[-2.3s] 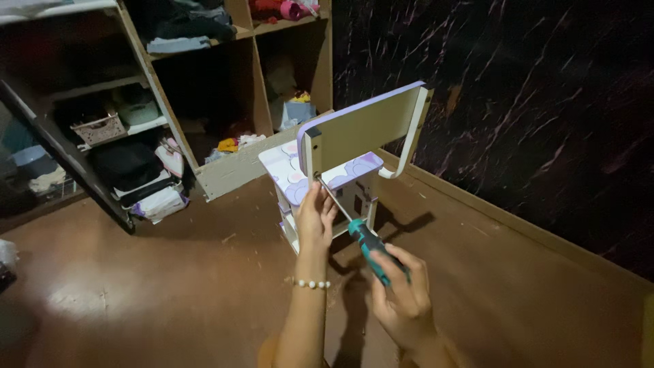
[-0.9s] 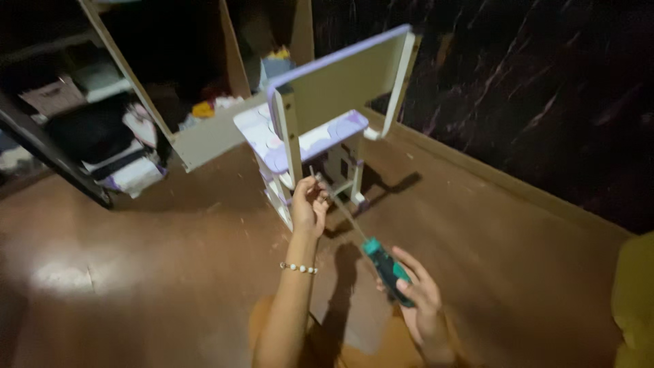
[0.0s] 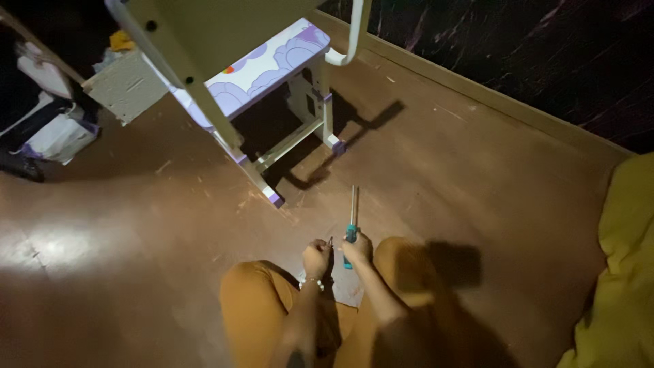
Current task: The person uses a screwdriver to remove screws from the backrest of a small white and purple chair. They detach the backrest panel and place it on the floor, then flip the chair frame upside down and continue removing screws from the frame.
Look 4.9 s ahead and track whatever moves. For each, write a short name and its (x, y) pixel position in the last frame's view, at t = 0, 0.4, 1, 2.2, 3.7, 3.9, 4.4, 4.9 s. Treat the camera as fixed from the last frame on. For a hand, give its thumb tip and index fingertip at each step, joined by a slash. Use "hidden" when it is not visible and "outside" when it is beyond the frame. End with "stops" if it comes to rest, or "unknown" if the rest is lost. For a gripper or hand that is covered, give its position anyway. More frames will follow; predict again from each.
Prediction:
teal and black screwdriver: (352, 230) (344, 231) (419, 198) (414, 47) (370, 149) (368, 147) (358, 150) (357, 137)
white and purple chair: (250, 87) (250, 87) (250, 87) (277, 71) (225, 100) stops
purple-edged backrest panel: (230, 26) (230, 26) (230, 26) outside (157, 8) stops
small metal screw: (330, 242) (334, 237) (401, 212) hidden hidden hidden hidden hidden
left hand: (330, 241)/(325, 241) (334, 249)/(333, 242) (401, 210)/(406, 209) (291, 90)/(273, 82) (349, 65)/(363, 58) (340, 71)/(353, 69) (330, 70)/(346, 69) (317, 36)/(317, 22)
right hand: (342, 241)/(347, 238) (336, 241)/(346, 237) (406, 209)/(413, 205) (390, 54)/(395, 43) (352, 166)/(354, 172) (365, 162)/(350, 166) (385, 189)/(353, 164) (370, 203)/(375, 148)

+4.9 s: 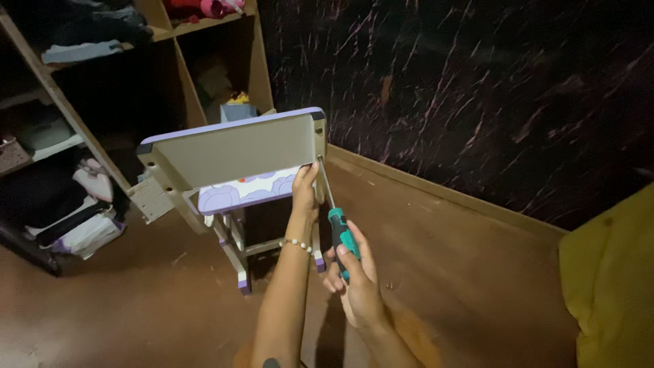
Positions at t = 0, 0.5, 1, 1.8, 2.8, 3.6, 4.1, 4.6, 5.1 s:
teal and black screwdriver: (336, 216) (346, 218) (342, 219) (341, 213) (344, 217) (344, 215) (349, 214) stops
left hand: (314, 166)/(314, 159) (318, 167)/(317, 161) (320, 180)/(326, 187) (326, 197)/(341, 207) (334, 224)/(355, 231) (337, 219)/(359, 221) (341, 217)/(362, 215) stops
right hand: (344, 250)/(347, 223) (351, 255)/(360, 216) (332, 260)/(354, 244) (341, 264)/(355, 238) (337, 274)/(359, 244) (360, 272)/(351, 250) (359, 267)/(353, 244) (359, 265)/(347, 243) (359, 266)/(355, 238)

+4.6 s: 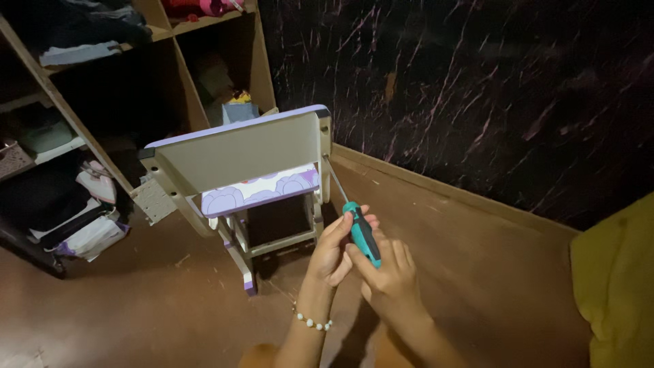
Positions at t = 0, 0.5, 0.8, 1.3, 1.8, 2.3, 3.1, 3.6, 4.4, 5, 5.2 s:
left hand: (345, 214)/(365, 210) (349, 213)/(365, 209) (349, 212)/(365, 207) (346, 208)/(360, 199) (342, 205)/(357, 198) (338, 201)/(355, 194) (337, 196)/(349, 187) (337, 198)/(349, 187) (338, 198)/(348, 188) (321, 175)/(329, 172) (314, 155)/(325, 155)
right hand: (362, 262)/(349, 240) (362, 262)/(357, 234) (350, 257)/(371, 223) (347, 254)/(366, 224) (342, 249)/(361, 219) (345, 254)/(367, 222) (342, 257)/(357, 217) (339, 259)/(357, 221) (346, 252)/(346, 230) (357, 257)/(349, 232) (344, 255)/(363, 221)

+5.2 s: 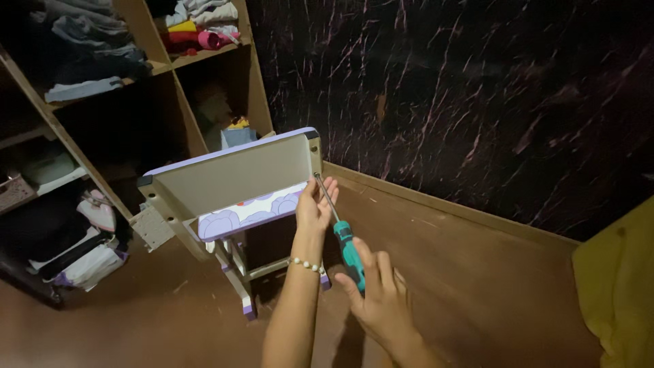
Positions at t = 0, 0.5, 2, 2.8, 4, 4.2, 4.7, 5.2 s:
teal and black screwdriver: (342, 230) (360, 351) (368, 315) (328, 251) (324, 240) stops
white and purple chair: (257, 218) (257, 218) (257, 218) (257, 218) (244, 224) stops
left hand: (310, 177)/(320, 177) (306, 201)/(309, 203) (334, 322)/(336, 316) (310, 192)/(299, 174) (314, 180)/(306, 169) (318, 180)/(302, 167) (306, 180)/(321, 180) (310, 188)/(309, 190)
right hand: (340, 276)/(357, 242) (364, 244)/(367, 229) (376, 321)/(371, 306) (337, 262)/(335, 232) (344, 240)/(335, 223) (333, 253)/(338, 230) (341, 262)/(355, 245) (341, 273)/(339, 254)

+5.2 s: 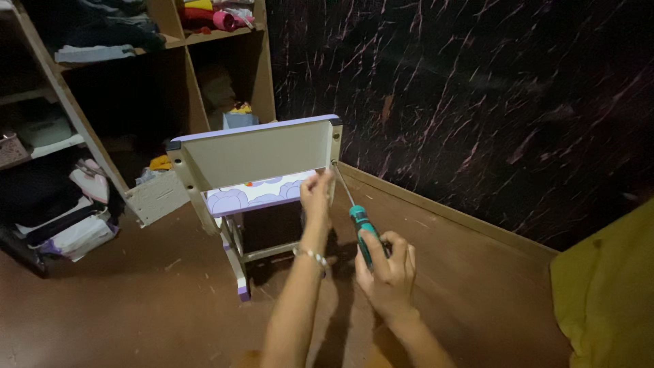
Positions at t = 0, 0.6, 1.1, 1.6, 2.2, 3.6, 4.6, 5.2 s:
teal and black screwdriver: (358, 214) (352, 215) (360, 214) (364, 209) (359, 211) (364, 213) (373, 233) (429, 286)
small metal screw: (334, 163) (333, 164) (335, 162) (336, 161) (334, 163) (335, 163) (327, 177) (373, 276)
left hand: (329, 173)/(326, 175) (340, 174)/(352, 179) (354, 206)/(362, 203) (357, 209)/(367, 202) (358, 208)/(363, 202) (344, 201)/(355, 194) (326, 183)/(326, 184) (371, 280)/(372, 278)
right hand: (363, 250)/(366, 231) (349, 261)/(368, 232) (357, 259)/(377, 231) (366, 249)/(382, 222) (377, 262)/(360, 236) (364, 248)/(376, 222) (377, 269)/(390, 245) (440, 317)/(422, 295)

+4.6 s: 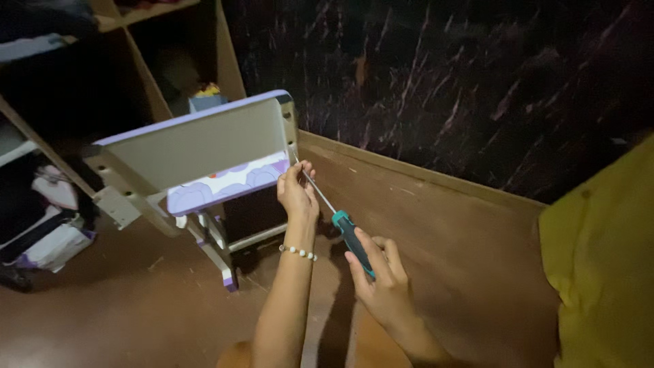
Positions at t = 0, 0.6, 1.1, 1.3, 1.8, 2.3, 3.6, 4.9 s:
teal and black screwdriver: (340, 220) (413, 262) (395, 281) (392, 283) (389, 281) (398, 275) (342, 210) (359, 202)
white and purple chair: (230, 192) (230, 192) (230, 192) (230, 192) (230, 192) (230, 192) (230, 192) (245, 212)
purple-edged backrest panel: (196, 146) (196, 146) (196, 146) (196, 146) (196, 146) (196, 146) (199, 168) (226, 177)
small metal screw: (297, 160) (360, 255) (364, 297) (367, 290) (377, 285) stops
left hand: (295, 167)/(295, 168) (356, 261)/(357, 259) (356, 299)/(357, 299) (364, 294)/(365, 295) (375, 289)/(376, 285) (370, 277)/(375, 272) (294, 127)/(285, 116) (292, 134)/(278, 131)
right hand: (348, 257)/(359, 231) (424, 294)/(406, 272) (387, 298)/(388, 282) (383, 299)/(385, 288) (381, 297)/(382, 287) (400, 283)/(394, 283) (348, 231)/(349, 199) (376, 240)/(374, 203)

